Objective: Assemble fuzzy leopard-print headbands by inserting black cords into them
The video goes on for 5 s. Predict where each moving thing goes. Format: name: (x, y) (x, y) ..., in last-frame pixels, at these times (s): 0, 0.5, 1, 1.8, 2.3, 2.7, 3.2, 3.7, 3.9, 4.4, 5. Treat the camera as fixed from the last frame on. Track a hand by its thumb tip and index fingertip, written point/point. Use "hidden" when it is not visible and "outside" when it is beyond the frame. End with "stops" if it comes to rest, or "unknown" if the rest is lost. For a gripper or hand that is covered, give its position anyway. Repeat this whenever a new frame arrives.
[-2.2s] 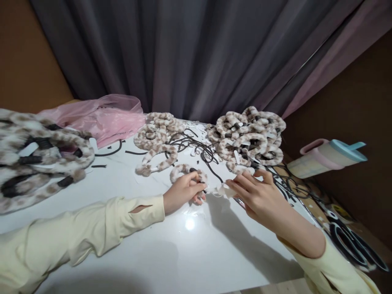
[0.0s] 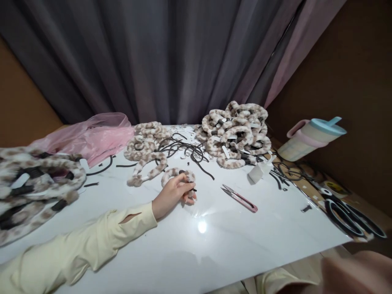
fuzzy leopard-print headband: (181, 177) (180, 178) (180, 178) (175, 174) stops
pink thread snips: (239, 198) (239, 198) (239, 198) (210, 179) (202, 188) (201, 187) (201, 187) (201, 186) (200, 187) (197, 187) (194, 189)
left hand: (199, 183)/(189, 185) (199, 183)/(189, 185) (197, 183)/(188, 185) (188, 176)/(184, 179) (185, 174)/(184, 178) (185, 174)/(183, 178) (187, 175)/(184, 179) (189, 176)/(186, 182) (190, 176)/(186, 183) (187, 175)/(184, 181) (189, 172)/(189, 183)

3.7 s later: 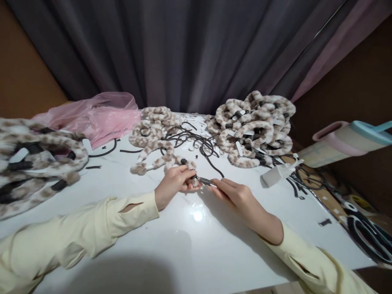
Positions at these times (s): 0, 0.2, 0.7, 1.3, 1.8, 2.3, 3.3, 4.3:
pink thread snips: (210, 183) (209, 184) (205, 183) (201, 185) (198, 181) (201, 179) (208, 178) (208, 178)
left hand: (199, 171)/(194, 177) (200, 171)/(195, 178) (197, 170)/(193, 176) (199, 166)/(197, 178) (196, 163)/(195, 174) stops
right hand: (213, 188)/(210, 191) (212, 190)/(209, 189) (211, 190)/(209, 192) (207, 195)/(205, 196) (198, 187)/(199, 190) (199, 184)/(200, 188) (207, 181)/(218, 194) (206, 182)/(218, 195)

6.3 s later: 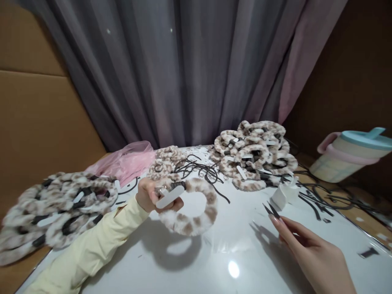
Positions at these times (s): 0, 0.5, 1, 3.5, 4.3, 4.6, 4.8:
pink thread snips: hidden (271, 224) (262, 235) (226, 242) (229, 240) (224, 236) (209, 229)

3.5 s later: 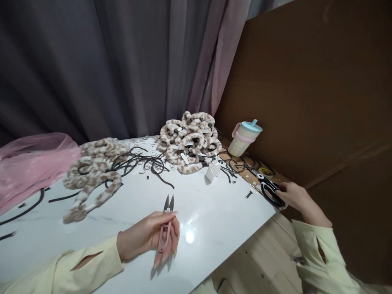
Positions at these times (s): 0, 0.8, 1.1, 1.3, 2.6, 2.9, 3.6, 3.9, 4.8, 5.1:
pink thread snips: (166, 224) (167, 222) (163, 219) (148, 219) (141, 213) (141, 210) (139, 211) stops
large black-and-white scissors: (268, 187) (288, 192) (299, 194) (263, 225) (185, 212) (184, 215) (184, 208) stops
left hand: (177, 212)/(178, 237) (180, 226)/(156, 234) (176, 222)/(152, 233) (164, 221)/(141, 233) (155, 218)/(133, 228) (153, 216)/(131, 227) (150, 216)/(129, 226) (150, 218)/(128, 227) (151, 222)/(131, 228) (149, 224)/(130, 229)

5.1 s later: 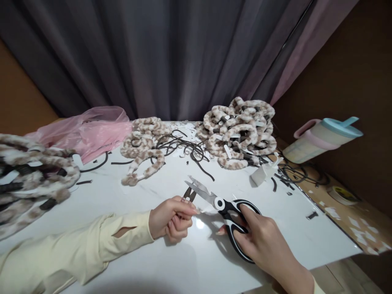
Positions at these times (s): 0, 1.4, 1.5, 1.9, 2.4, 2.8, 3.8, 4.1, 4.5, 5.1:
pink thread snips: (187, 200) (187, 202) (187, 202) (186, 204) (186, 207) (185, 207) (185, 210) (186, 211) (185, 209) (186, 214)
large black-and-white scissors: (225, 207) (229, 210) (228, 210) (228, 212) (228, 216) (230, 219) (232, 217) (233, 220) (232, 220) (242, 222)
left hand: (197, 214)/(176, 212) (194, 217)/(174, 212) (194, 218)/(173, 213) (189, 222)/(172, 214) (181, 224)/(172, 214) (181, 223)/(172, 212) (182, 228)/(172, 215) (183, 232)/(172, 216) (182, 228)/(171, 214) (181, 235)/(171, 220)
right hand: (236, 223)/(244, 230) (228, 229)/(246, 230) (230, 228)/(245, 230) (236, 229)/(246, 232) (237, 231)/(246, 237) (230, 236)/(238, 253) (229, 236)/(253, 236) (241, 236)/(255, 243) (233, 240)/(246, 250) (237, 246)/(249, 254)

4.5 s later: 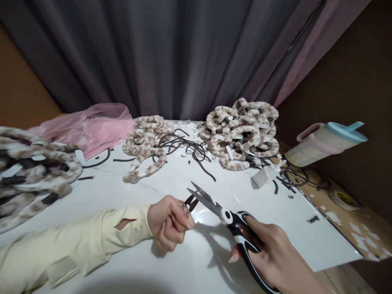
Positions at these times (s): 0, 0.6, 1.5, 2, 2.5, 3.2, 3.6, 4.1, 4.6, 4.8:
pink thread snips: (187, 208) (188, 214) (189, 204) (188, 201) (188, 209) (188, 203) (189, 204) (189, 219) (187, 212) (186, 205)
large black-and-white scissors: (233, 221) (243, 223) (235, 218) (233, 224) (245, 215) (230, 220) (230, 220) (234, 231) (241, 220) (242, 220)
left hand: (184, 227)/(172, 213) (182, 234)/(172, 218) (189, 224)/(176, 213) (191, 221)/(174, 211) (197, 230)/(176, 215) (193, 223)/(174, 212) (193, 225)/(174, 213) (194, 242)/(176, 223) (197, 191)/(184, 221) (193, 184)/(178, 216)
right hand: (234, 240)/(247, 251) (239, 247)/(249, 255) (235, 238)/(259, 245) (230, 242)/(241, 257) (256, 231)/(239, 249) (231, 239)/(247, 244) (236, 243)/(247, 251) (246, 258)/(238, 268) (234, 234)/(251, 236) (235, 234)/(252, 234)

